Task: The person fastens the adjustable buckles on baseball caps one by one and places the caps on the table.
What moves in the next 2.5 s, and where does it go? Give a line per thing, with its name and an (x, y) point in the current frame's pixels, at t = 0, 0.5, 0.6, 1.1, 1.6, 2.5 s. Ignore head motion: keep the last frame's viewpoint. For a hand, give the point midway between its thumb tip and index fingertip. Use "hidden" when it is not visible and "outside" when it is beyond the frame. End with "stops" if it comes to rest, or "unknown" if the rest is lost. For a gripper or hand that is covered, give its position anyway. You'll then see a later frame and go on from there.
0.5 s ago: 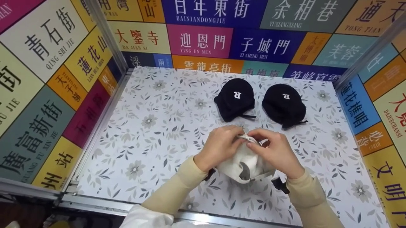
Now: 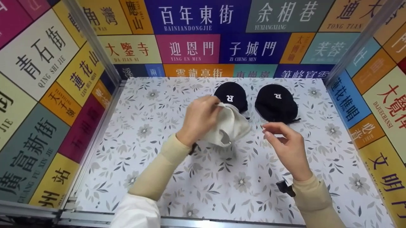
beige baseball cap: (227, 125) (207, 97) (203, 94) (193, 94) (190, 94) (190, 94)
left hand: (225, 103) (204, 77) (200, 74) (189, 79) (191, 98) (196, 105)
right hand: (268, 127) (274, 133) (274, 134) (273, 136) (267, 139) (268, 133)

